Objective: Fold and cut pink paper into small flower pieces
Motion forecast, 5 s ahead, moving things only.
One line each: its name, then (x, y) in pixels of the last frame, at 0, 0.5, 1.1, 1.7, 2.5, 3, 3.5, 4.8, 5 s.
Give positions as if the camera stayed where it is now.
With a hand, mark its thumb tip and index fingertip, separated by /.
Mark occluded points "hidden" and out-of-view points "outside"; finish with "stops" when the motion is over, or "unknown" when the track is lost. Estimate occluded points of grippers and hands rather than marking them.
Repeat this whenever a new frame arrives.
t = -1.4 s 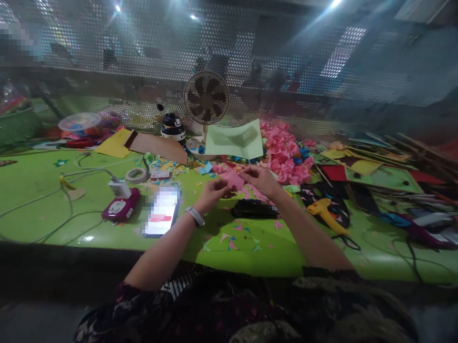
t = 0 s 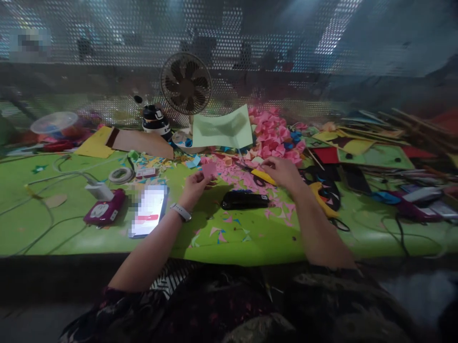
pink paper square: (209, 171) (208, 171) (209, 171) (208, 171) (208, 170) (203, 167) (199, 166) (204, 168) (204, 167)
dark-handled scissors: (255, 179) (255, 179) (256, 175) (251, 169) (228, 179) (231, 179) (228, 182) stops
yellow-handled knife: (262, 175) (258, 173) hidden hidden (274, 179) stops
left hand: (216, 175)/(213, 176) (216, 175)/(213, 177) (216, 175)/(213, 176) (217, 175)/(214, 176) (217, 175)/(215, 174) (214, 171)/(213, 172) (211, 167)/(209, 170) (215, 171)/(211, 174) (214, 171)/(210, 174)
right hand: (261, 168)/(260, 168) (262, 181)/(261, 173) (263, 178)/(264, 174) (258, 181)/(259, 181) (233, 188)/(236, 183) (233, 188)/(237, 184) (228, 189)/(235, 188) stops

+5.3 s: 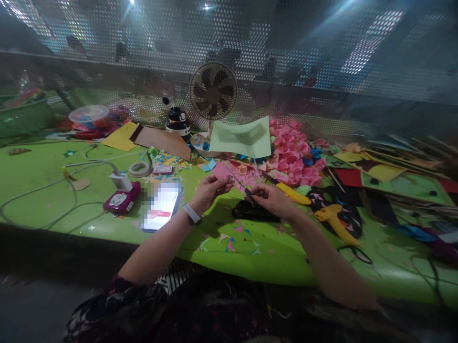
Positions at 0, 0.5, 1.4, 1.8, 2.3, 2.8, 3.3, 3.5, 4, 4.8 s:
pink paper square: (221, 171) (221, 173) (223, 174) (224, 175) (226, 177) (228, 180) (229, 181) (228, 181) (223, 184) (236, 192)
dark-handled scissors: (245, 189) (245, 190) (245, 189) (245, 189) (244, 190) (244, 192) (244, 192) (252, 188) (260, 184) (259, 190)
left hand: (231, 178)/(228, 179) (228, 172)/(223, 177) (229, 173)/(226, 177) (229, 174)/(227, 177) (231, 175)/(228, 179) (228, 173)/(227, 173) (230, 174)/(227, 175) (227, 173)/(224, 174) (225, 184)/(219, 172) (237, 190)/(235, 183)
right hand: (244, 197)/(250, 198) (243, 198)/(250, 199) (244, 198)/(250, 198) (244, 196)/(250, 199) (243, 197)/(250, 200) (242, 198)/(248, 201) (242, 199)/(249, 202) (251, 190)/(255, 192) (261, 188)/(266, 190) (270, 185)/(270, 185)

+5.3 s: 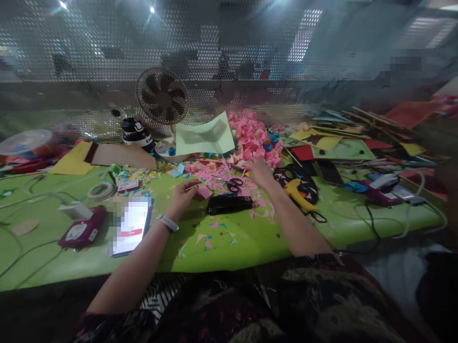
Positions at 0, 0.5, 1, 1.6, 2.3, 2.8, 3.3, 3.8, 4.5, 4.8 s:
right hand: (251, 170)/(243, 166) (249, 168)/(244, 167) (247, 170)/(244, 168) (245, 169)/(243, 171) (217, 182)/(211, 181) (213, 184)/(208, 183) (211, 185)/(207, 185) (209, 187)/(206, 187) (211, 185)/(207, 185) (213, 182)/(208, 182)

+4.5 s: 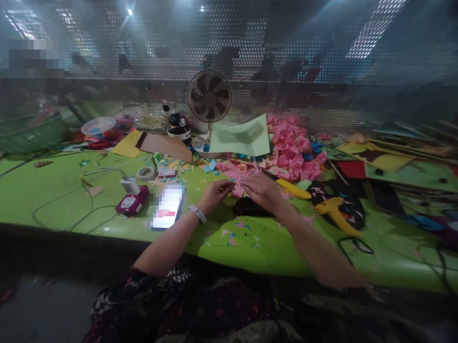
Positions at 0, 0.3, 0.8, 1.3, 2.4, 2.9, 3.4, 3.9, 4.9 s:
left hand: (236, 186)/(236, 186) (236, 186)/(236, 185) (232, 182)/(232, 182) (229, 178)/(229, 172) (224, 174)/(224, 176) (221, 173)/(222, 175) (211, 170)/(211, 169) (209, 168)/(210, 168) (220, 184)/(219, 188)
right hand: (242, 186)/(238, 185) (245, 184)/(240, 182) (251, 177)/(247, 177) (250, 180)/(246, 179) (283, 169)/(282, 167) (260, 175)/(260, 177) (277, 167)/(277, 169) unknown

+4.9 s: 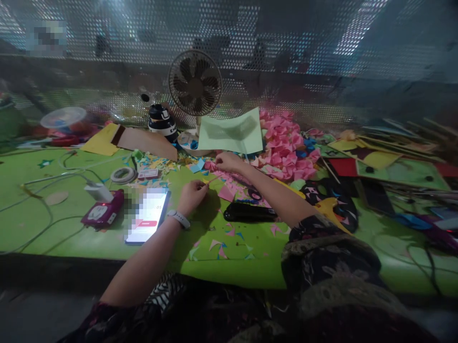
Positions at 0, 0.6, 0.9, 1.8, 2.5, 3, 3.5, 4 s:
folded pink paper flower: (210, 166) (196, 169) (198, 177) stops
small light green paper: (298, 184) (298, 184) hidden hidden (272, 163) (235, 176) (232, 180) (240, 179)
left hand: (209, 186)/(208, 191) (210, 187)/(209, 191) (210, 187)/(209, 191) (207, 180)/(202, 177) unknown
right hand: (219, 167)/(217, 168) (192, 165)/(194, 165) (227, 153)/(227, 155) (299, 182)/(293, 182) (276, 163)/(274, 164) (241, 178)/(240, 180) (235, 184)/(232, 183) (242, 182)/(242, 171)

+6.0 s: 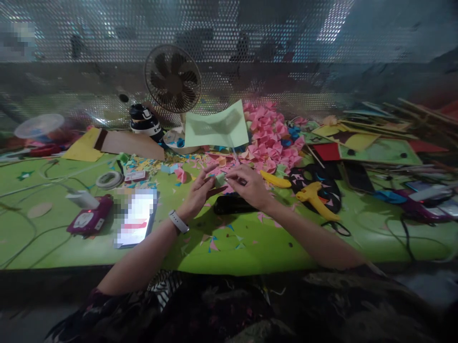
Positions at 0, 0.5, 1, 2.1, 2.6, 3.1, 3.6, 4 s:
small light green paper: (220, 179) (222, 183) (221, 179) (237, 181) (237, 184) (217, 174) (197, 165) (201, 167)
round cardboard cutout: (39, 210) (39, 210) (39, 210) hidden hidden (199, 192) hidden hidden
left hand: (217, 177)/(218, 164) (223, 182)/(222, 167) (223, 181)/(222, 182) (234, 184)/(233, 178) (234, 187)/(234, 181) (220, 183)/(214, 180) (199, 166)/(190, 168) (204, 168)/(197, 170)
right hand: (228, 178)/(225, 179) (227, 177)/(226, 178) (228, 179)/(225, 179) (138, 237)/(129, 230) (128, 240)/(123, 235) (209, 189)/(202, 180) (253, 175)/(251, 174) (245, 187)/(247, 183)

